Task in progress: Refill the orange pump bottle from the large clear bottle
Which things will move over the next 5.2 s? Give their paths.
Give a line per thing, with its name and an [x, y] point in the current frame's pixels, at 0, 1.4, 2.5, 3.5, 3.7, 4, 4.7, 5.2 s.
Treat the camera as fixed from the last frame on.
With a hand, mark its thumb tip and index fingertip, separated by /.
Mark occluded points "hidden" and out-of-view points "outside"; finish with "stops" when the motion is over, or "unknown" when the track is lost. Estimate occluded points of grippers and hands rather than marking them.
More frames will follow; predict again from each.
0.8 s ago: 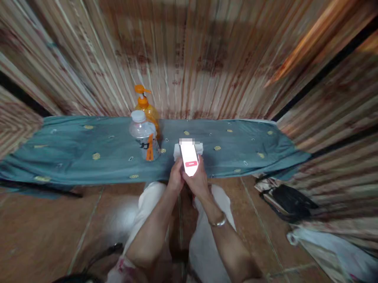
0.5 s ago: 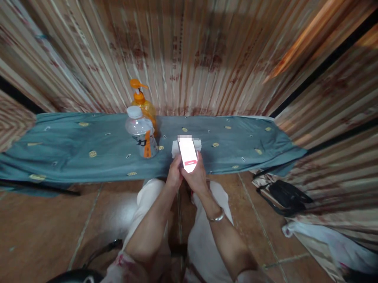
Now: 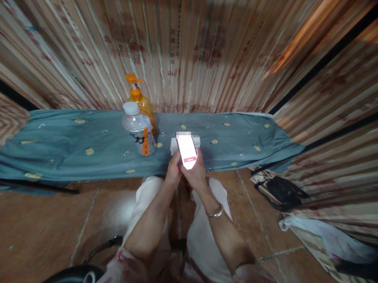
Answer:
smartphone: [187, 150] [233, 143] [257, 137] stops
left hand: [181, 151]/[184, 150] [177, 151]/[180, 151] [171, 150]/[175, 150] [178, 165]/[179, 165] [171, 156]/[174, 161] [165, 140]/[164, 126] [150, 126]/[119, 98] [147, 130]/[125, 109]
right hand: [181, 165]/[196, 149] [226, 154]/[241, 144] [250, 143]/[265, 141] [231, 195]/[236, 189] [226, 185]/[227, 177] [190, 150]/[190, 142] [147, 101]/[148, 92] [122, 115]/[130, 108]

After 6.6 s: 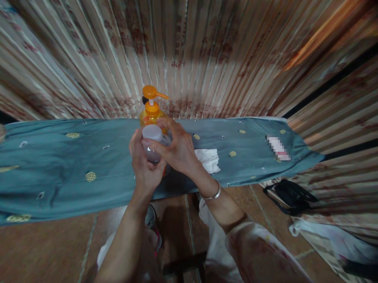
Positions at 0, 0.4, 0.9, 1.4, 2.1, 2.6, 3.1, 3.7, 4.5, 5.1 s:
right hand: [138, 143]/[152, 127] [139, 142]/[153, 127] [141, 143]/[150, 127] [148, 143]/[150, 128] [144, 142]/[152, 125] [145, 141]/[153, 127] [147, 141]/[149, 127] [143, 146]/[148, 122] [142, 143]/[149, 124] [138, 144]/[149, 120]

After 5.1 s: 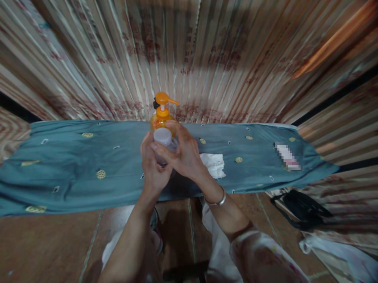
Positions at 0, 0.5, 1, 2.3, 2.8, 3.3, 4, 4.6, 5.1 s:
white bottle cap: [162, 136] [163, 135] [162, 136] hidden hidden [179, 178] [179, 178] hidden hidden
orange bottle: [162, 123] [162, 123] [162, 123] [162, 123] [162, 123] [162, 123] [164, 124] [202, 134] [203, 131]
orange pump head with tube: [162, 105] [162, 105] [162, 105] [162, 105] [162, 105] [162, 105] [170, 102] [220, 113] [221, 111]
left hand: [174, 155]/[156, 133] [174, 155]/[157, 133] [173, 154]/[156, 133] [178, 154]/[155, 130] [177, 156]/[148, 130] [160, 156]/[142, 135] [151, 157]/[135, 133] [210, 155]/[194, 128] [208, 141]/[192, 124]
right hand: [149, 145]/[159, 124] [151, 144]/[159, 126] [150, 143]/[162, 128] [185, 177]/[183, 173] [182, 180]/[181, 175] [185, 154]/[185, 145] [164, 117]/[167, 111] [204, 123]/[206, 118] [201, 122]/[205, 124]

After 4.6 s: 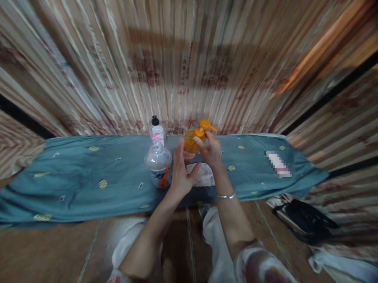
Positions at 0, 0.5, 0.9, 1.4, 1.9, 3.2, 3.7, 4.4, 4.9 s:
orange pump head with tube: [203, 128] [204, 127] [199, 124] [197, 122] [201, 125] stops
left hand: [199, 163]/[184, 141] [200, 151]/[186, 137] [199, 151]/[186, 139] stops

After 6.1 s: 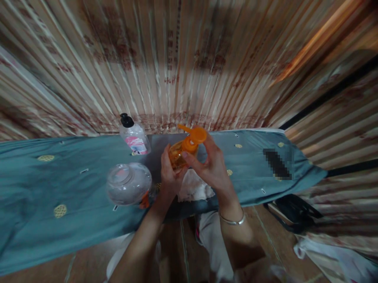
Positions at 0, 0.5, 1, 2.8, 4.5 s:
orange pump head with tube: [194, 139] [192, 142] [203, 138] [295, 141] [191, 134]
right hand: [180, 154]/[185, 135] [179, 154]/[185, 134] [187, 148]/[190, 133] [265, 157]/[282, 147] [195, 150]/[186, 138]

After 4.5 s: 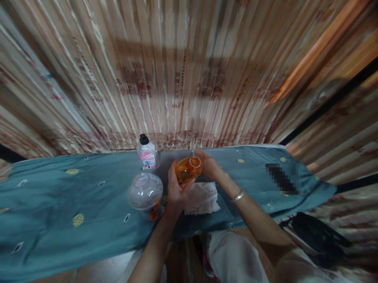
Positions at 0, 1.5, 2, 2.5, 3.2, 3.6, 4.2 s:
large clear bottle: [146, 194] [146, 194] [146, 186] [144, 183] [150, 188] [164, 186] [176, 188]
orange bottle: hidden [208, 186] [210, 182] [211, 178] stops
orange pump head with tube: [196, 149] [196, 169] stops
right hand: [200, 164]/[192, 153] [200, 202]/[204, 185] [201, 194]/[208, 181] [199, 190]/[209, 178] [202, 188]/[214, 179] stops

